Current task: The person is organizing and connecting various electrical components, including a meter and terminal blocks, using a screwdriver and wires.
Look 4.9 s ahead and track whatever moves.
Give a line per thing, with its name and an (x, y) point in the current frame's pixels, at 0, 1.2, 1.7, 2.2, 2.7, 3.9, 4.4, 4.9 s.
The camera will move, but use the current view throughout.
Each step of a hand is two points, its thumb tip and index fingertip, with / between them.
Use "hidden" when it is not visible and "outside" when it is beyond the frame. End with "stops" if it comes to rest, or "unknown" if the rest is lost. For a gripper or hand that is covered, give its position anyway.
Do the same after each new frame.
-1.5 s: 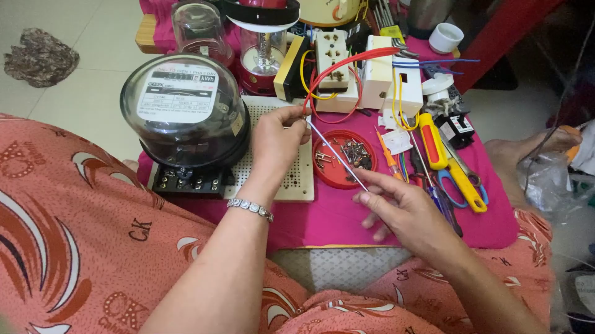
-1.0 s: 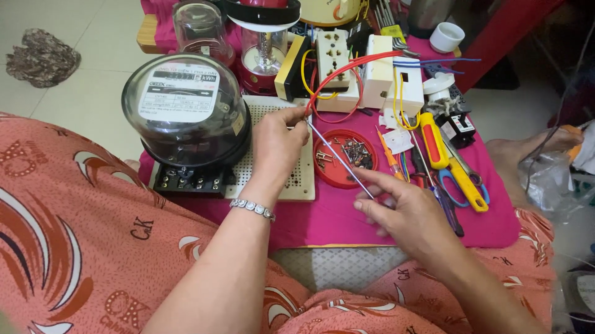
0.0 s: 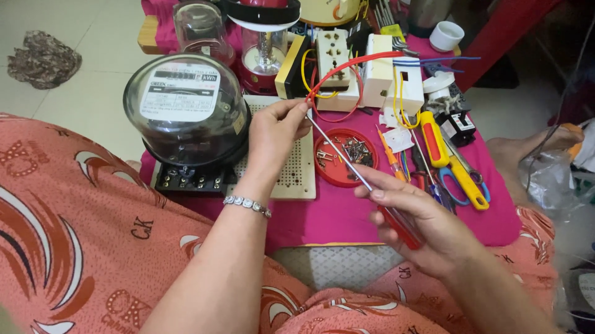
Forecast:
red-handled screwdriver: (363, 183) (370, 186) (372, 187) (378, 186) (379, 189) stops
red twin wire: (350, 63) (360, 71) (359, 73) (364, 78) (369, 82) (374, 85) stops
left hand: (304, 107)/(309, 106) (307, 117)/(312, 119) (308, 121)/(310, 122) (312, 123)/(312, 125) (318, 126)/(319, 128) (323, 134)/(325, 138) stops
right hand: (379, 195)/(356, 169) (390, 194)/(365, 178) (386, 197)/(366, 178) (389, 191)/(372, 205) (390, 194)/(381, 207) (389, 194)/(381, 192) (388, 190)/(379, 192) (384, 199)/(383, 194)

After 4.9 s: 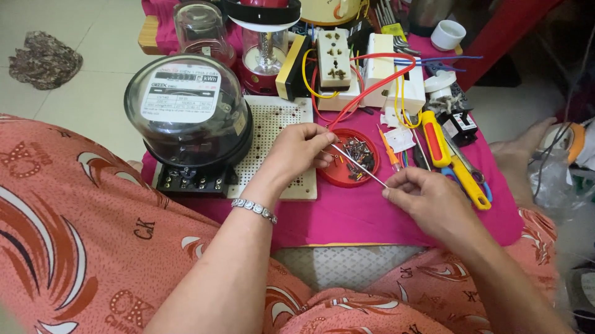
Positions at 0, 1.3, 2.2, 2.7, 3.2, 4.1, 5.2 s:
red-handled screwdriver: (386, 186) (386, 136) (424, 126) (400, 145) (386, 163) (384, 168) (389, 171)
red twin wire: (379, 84) (402, 85) (421, 80) (411, 84) (371, 75) (366, 75) (366, 76)
left hand: (330, 134)/(331, 137) (347, 148)/(351, 149) (331, 127)/(339, 130) (335, 127)/(338, 132) (316, 123)/(317, 121) (329, 129)/(331, 130) (333, 135)/(333, 134)
right hand: (387, 198)/(386, 194) (359, 137)/(363, 136) (401, 126)/(402, 139) (376, 146)/(376, 148) (393, 172)/(382, 158) (390, 176)/(378, 168) (389, 184)/(386, 174)

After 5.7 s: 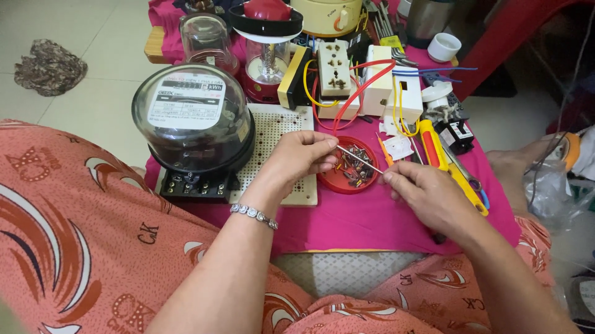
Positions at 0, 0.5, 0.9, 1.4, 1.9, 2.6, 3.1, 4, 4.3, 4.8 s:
red-handled screwdriver: (383, 174) (384, 176) (388, 178) (387, 178) (381, 177) (380, 178) (400, 168) (398, 170) (400, 177) (394, 169)
red twin wire: (365, 85) (365, 85) (364, 86) (365, 85) (365, 86) (365, 85) (361, 85) (362, 80) (358, 78) (361, 69)
left hand: (333, 143)/(334, 142) (333, 144)/(335, 143) (333, 143)/(335, 142) (334, 143)/(335, 143) (333, 144)/(335, 143) (333, 147)/(335, 146) (305, 135)/(305, 128) (335, 157)/(328, 153) (334, 147)/(324, 136) (344, 118)/(342, 120)
right hand: (391, 178)/(383, 188) (391, 187)/(385, 187) (386, 190)/(385, 184) (387, 190)/(385, 182) (387, 179)/(377, 192) (388, 180)/(378, 196) (406, 166)/(398, 180) (403, 175)/(400, 190) (400, 184)/(393, 180) (394, 170)/(382, 166)

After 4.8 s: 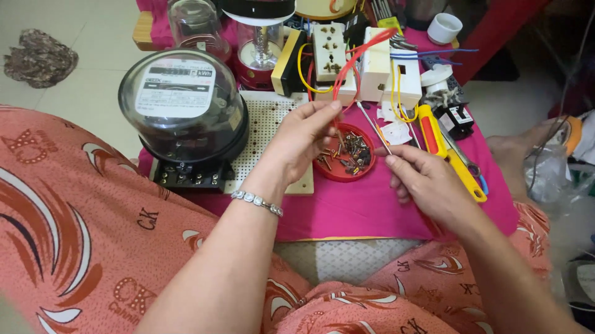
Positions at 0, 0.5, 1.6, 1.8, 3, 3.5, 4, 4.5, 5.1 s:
red-handled screwdriver: (391, 157) (385, 164) (387, 164) (390, 161) (381, 190) (372, 189) (370, 188) (374, 185) (377, 183)
red twin wire: (357, 55) (365, 61) (372, 75) (379, 76) (390, 95) (382, 74) (378, 69) (374, 67) (383, 77)
left hand: (340, 105)/(338, 109) (348, 114)/(345, 107) (340, 134)/(342, 122) (348, 136)/(352, 124) (305, 140)/(305, 140) (320, 124)/(319, 127) (321, 122)/(321, 126) (320, 120)/(320, 124) (322, 126)/(321, 129)
right hand: (391, 158)/(379, 154) (384, 169)/(375, 166) (386, 167)/(379, 160) (391, 163)/(382, 158) (382, 199)/(375, 180) (376, 193)/(366, 179) (373, 188)/(361, 177) (376, 187)/(366, 177) (380, 191)/(371, 178)

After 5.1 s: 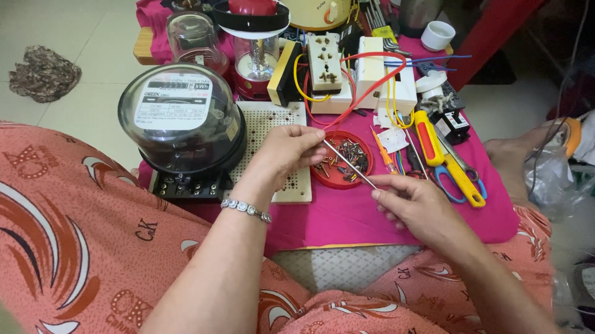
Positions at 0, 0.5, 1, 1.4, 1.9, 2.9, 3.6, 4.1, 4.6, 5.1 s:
red-handled screwdriver: (376, 188) (373, 192) (376, 197) (373, 195) (372, 201) (367, 186) (368, 181) stops
right hand: (378, 196)/(370, 183) (378, 193)/(366, 185) (375, 189)/(357, 185) (372, 191)/(361, 204) (372, 192)/(346, 194) (369, 190)/(355, 186) (371, 187)/(357, 184) (377, 184)/(365, 179) (380, 184)/(367, 194) (379, 191)/(372, 193)

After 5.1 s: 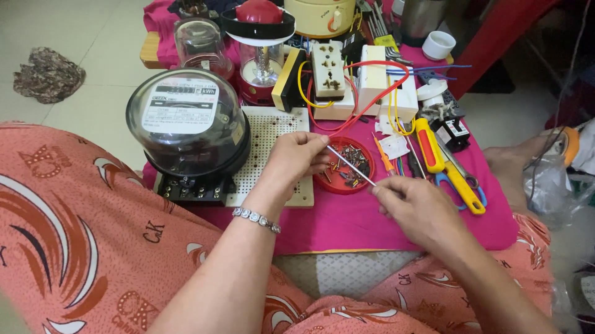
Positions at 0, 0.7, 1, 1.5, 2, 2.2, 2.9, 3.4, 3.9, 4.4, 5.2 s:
red-handled screwdriver: (374, 185) (373, 185) (378, 188) (378, 183) (382, 179) (390, 165) (390, 152) (401, 157) (397, 161) (392, 173) (386, 182)
red twin wire: (388, 93) (391, 92) (390, 92) (391, 92) (382, 90) (392, 85) (406, 93) (404, 89) (391, 92) stops
left hand: (324, 138)/(325, 142) (329, 141)/(330, 145) (329, 141)/(331, 146) (333, 143)/(333, 147) (328, 137)/(330, 143) (333, 143)/(334, 148) (355, 165)/(356, 169) (337, 144)/(337, 145) (339, 138)/(341, 137) (329, 131)/(330, 133) (328, 124)/(327, 122)
right hand: (381, 196)/(374, 198) (381, 194)/(373, 196) (379, 199)/(377, 189) (386, 194)/(381, 191) (383, 191)/(379, 185) (387, 176)/(378, 180) (366, 154)/(371, 163) (378, 156)/(380, 155) (387, 166)/(384, 155) (388, 176)/(379, 157) (384, 190)/(378, 179)

